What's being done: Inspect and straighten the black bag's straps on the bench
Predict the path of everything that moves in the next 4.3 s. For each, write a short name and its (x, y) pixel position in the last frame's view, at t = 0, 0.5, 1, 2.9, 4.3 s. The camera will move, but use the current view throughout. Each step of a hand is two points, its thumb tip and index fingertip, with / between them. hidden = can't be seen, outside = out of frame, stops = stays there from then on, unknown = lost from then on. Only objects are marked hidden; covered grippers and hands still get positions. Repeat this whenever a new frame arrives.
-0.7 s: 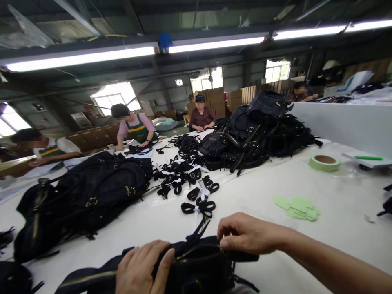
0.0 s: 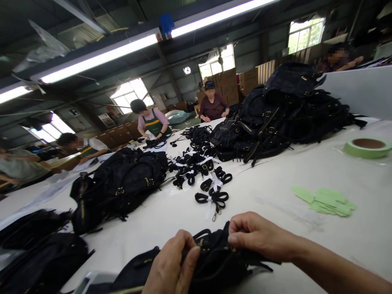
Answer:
black handbag with gold zipper: (199, 265) (192, 278) (187, 279) (161, 293) outside
left hand: (202, 250)/(197, 252) (207, 262)/(207, 253) (157, 242)/(171, 256) (203, 256)/(209, 250) (177, 251)/(188, 250)
right hand: (227, 242)/(234, 244) (225, 236)/(234, 253) (223, 250)/(238, 257) (229, 260)/(236, 254) (223, 256)/(213, 251)

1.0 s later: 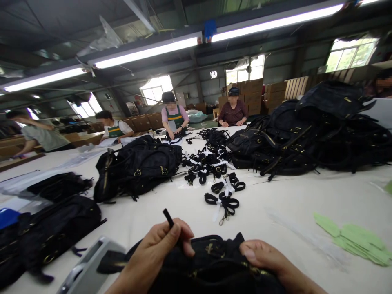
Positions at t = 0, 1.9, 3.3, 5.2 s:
black handbag with gold zipper: (205, 268) (178, 274) (174, 280) (232, 268)
left hand: (184, 224)/(191, 242) (225, 251)/(230, 247) (196, 239)/(206, 241) unknown
right hand: (244, 252)/(255, 265) (252, 263)/(253, 261) (245, 257)/(230, 250) (293, 269)/(273, 264)

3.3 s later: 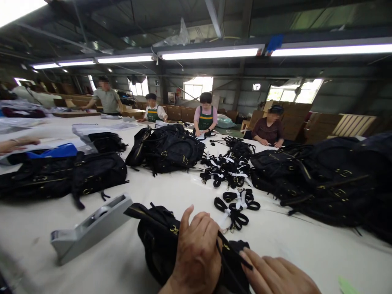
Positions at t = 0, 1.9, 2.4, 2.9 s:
black handbag with gold zipper: (187, 253) (250, 270) (239, 280) (224, 277)
right hand: (261, 268)/(243, 256) outside/(295, 290) (304, 287)/(279, 252) (221, 259)/(216, 255)

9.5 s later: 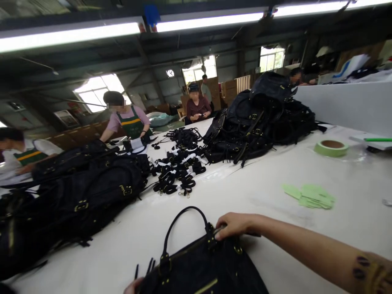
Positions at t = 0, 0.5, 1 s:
black handbag with gold zipper: (202, 268) (195, 232) (203, 237)
right hand: (219, 242)/(219, 238) (230, 196)/(219, 188) (249, 215)/(241, 223)

